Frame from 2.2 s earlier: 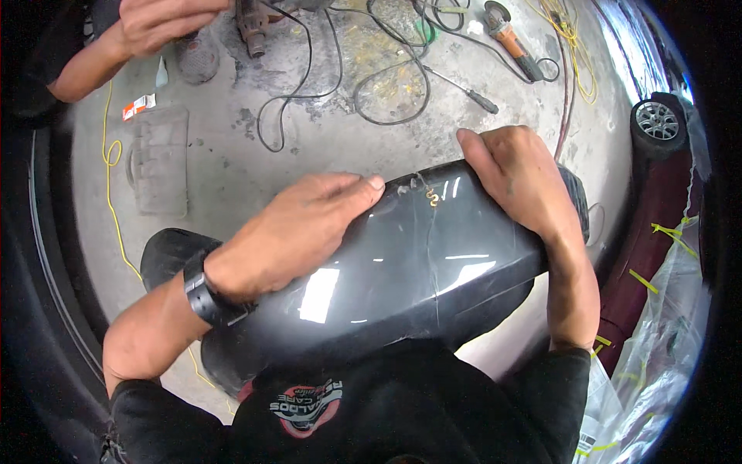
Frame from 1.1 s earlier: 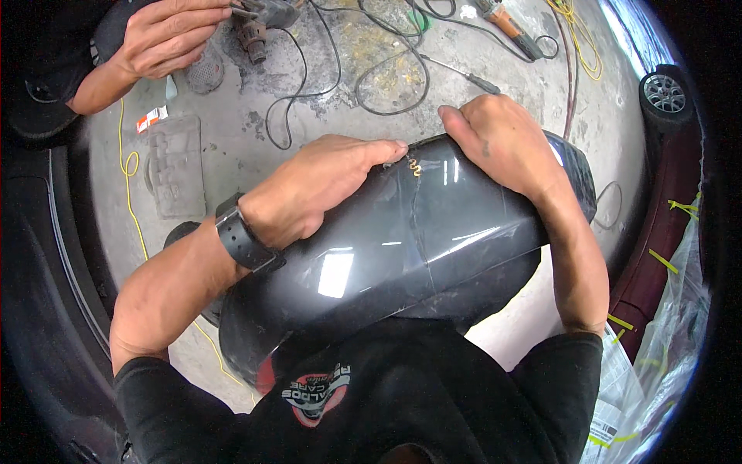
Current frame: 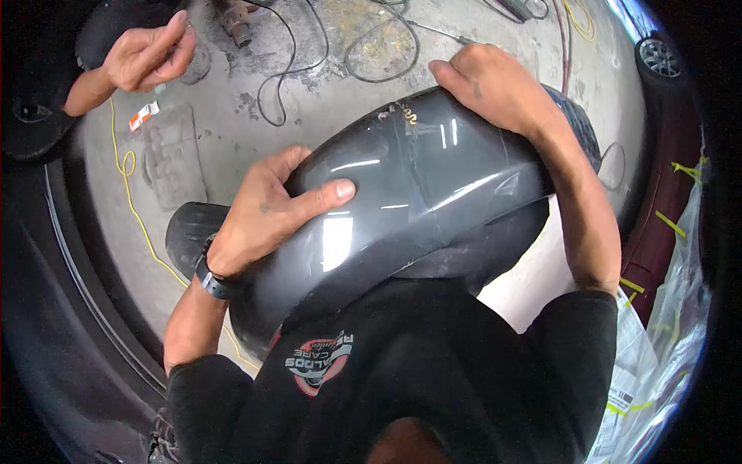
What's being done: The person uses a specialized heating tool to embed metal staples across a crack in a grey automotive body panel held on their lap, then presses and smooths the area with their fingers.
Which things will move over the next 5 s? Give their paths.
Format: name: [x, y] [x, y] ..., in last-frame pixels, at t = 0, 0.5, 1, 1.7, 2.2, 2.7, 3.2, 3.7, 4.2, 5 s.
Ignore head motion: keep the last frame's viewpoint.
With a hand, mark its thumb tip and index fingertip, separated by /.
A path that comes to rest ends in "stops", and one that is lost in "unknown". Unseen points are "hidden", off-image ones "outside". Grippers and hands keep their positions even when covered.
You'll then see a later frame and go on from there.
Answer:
curved grey car body panel: [408, 188] [391, 188] [402, 177] [408, 172] [413, 182] [413, 182] [406, 181] [395, 181] stops
left hand: [356, 184]/[334, 173] [348, 183]/[330, 179] [347, 171]/[329, 172] [351, 169]/[335, 171] [357, 173]/[341, 172] [360, 176]/[344, 176] [357, 176]/[341, 172] [352, 175]/[337, 171] [343, 174]/[327, 173] [349, 177]/[332, 177]
right hand: [435, 68]/[467, 85] [428, 66]/[457, 81] [430, 63]/[451, 80] [427, 63]/[456, 74] [431, 66]/[460, 81] [433, 67]/[461, 81] [433, 61]/[463, 77] [428, 67]/[454, 81] [428, 67]/[445, 76] [430, 74]/[448, 80]

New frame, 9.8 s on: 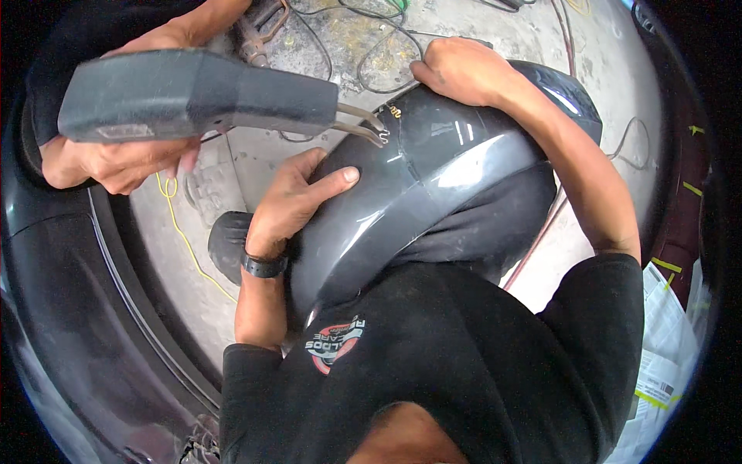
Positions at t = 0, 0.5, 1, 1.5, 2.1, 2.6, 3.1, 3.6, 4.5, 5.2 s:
curved grey car body panel: [409, 176] [409, 176] [407, 178] [405, 178] [402, 182] [401, 184] stops
left hand: [356, 169]/[348, 174] [356, 170]/[349, 175] [357, 171]/[349, 170] [354, 176]/[347, 170] [351, 174]/[349, 160] [350, 179]/[348, 163] [352, 176]/[350, 171] [350, 177]/[350, 164] stops
right hand: [414, 65]/[443, 71] [416, 65]/[443, 72] [413, 66]/[441, 74] [416, 68]/[441, 74] [413, 68]/[440, 75] [417, 69]/[438, 76] [415, 71]/[438, 77] [416, 71]/[437, 76] [415, 70]/[440, 75] [419, 74]/[431, 82]

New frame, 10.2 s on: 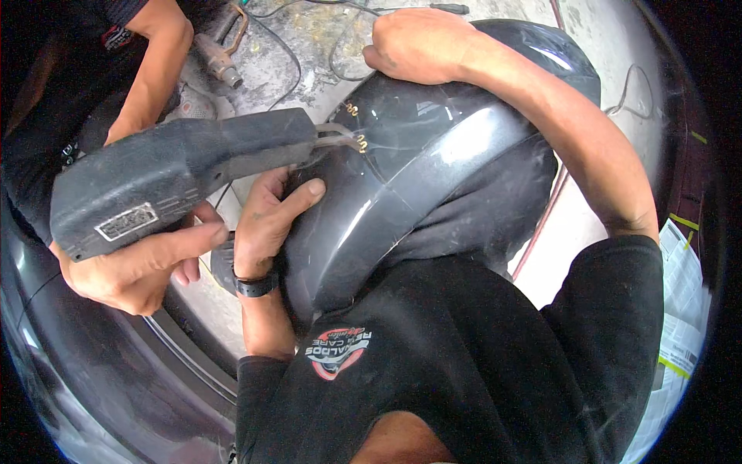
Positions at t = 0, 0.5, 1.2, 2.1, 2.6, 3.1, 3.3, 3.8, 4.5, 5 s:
curved grey car body panel: [378, 179] [377, 159] [398, 145] [403, 155] [408, 154] [408, 153] [408, 153] [407, 153] [406, 159] [407, 160]
left hand: [322, 178]/[328, 168] [321, 165]/[318, 156] [339, 152]/[332, 160] [339, 163]/[338, 162] [342, 162]/[339, 162] [342, 164]/[338, 164] [342, 163]/[339, 165] [339, 162]/[336, 162] [339, 172]/[333, 158] [342, 174]/[331, 161]
right hand: [377, 58]/[394, 60] [366, 45]/[404, 50] [389, 45]/[421, 48] [388, 33]/[430, 38] [393, 35]/[429, 38] [390, 33]/[433, 35] [389, 32]/[433, 34] [390, 28]/[434, 29] [401, 4]/[437, 13] [439, 13]/[472, 19]

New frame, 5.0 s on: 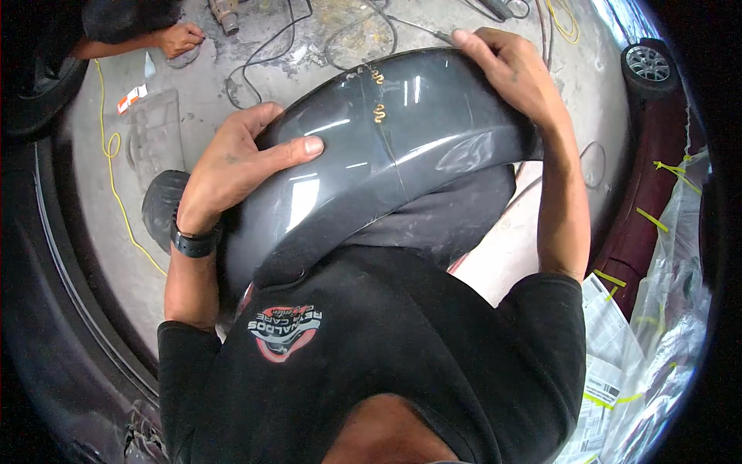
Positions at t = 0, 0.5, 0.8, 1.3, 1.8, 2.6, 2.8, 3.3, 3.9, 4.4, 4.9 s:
curved grey car body panel: [378, 151] [382, 150] [390, 153] [389, 151] [387, 153] [385, 147] [380, 136] [357, 90] [336, 92] [330, 86] [343, 88]
left hand: [322, 142]/[305, 132] [308, 152]/[287, 142] [289, 191]/[266, 163] [270, 199]/[253, 175] [272, 199]/[255, 177] [270, 203]/[247, 177] [271, 189]/[248, 165] [248, 157]/[231, 137] [249, 149]/[232, 103] [316, 159]/[360, 125] [323, 224]/[254, 103]
right hand: [452, 39]/[473, 54] [566, 91]/[545, 104] [574, 98]/[542, 102] [562, 95]/[543, 98] [565, 99]/[551, 105] [563, 98]/[549, 103] [559, 88]/[547, 95] [552, 46]/[541, 54] [551, 43]/[542, 56] [560, 46]/[548, 58] [561, 51]/[550, 65]

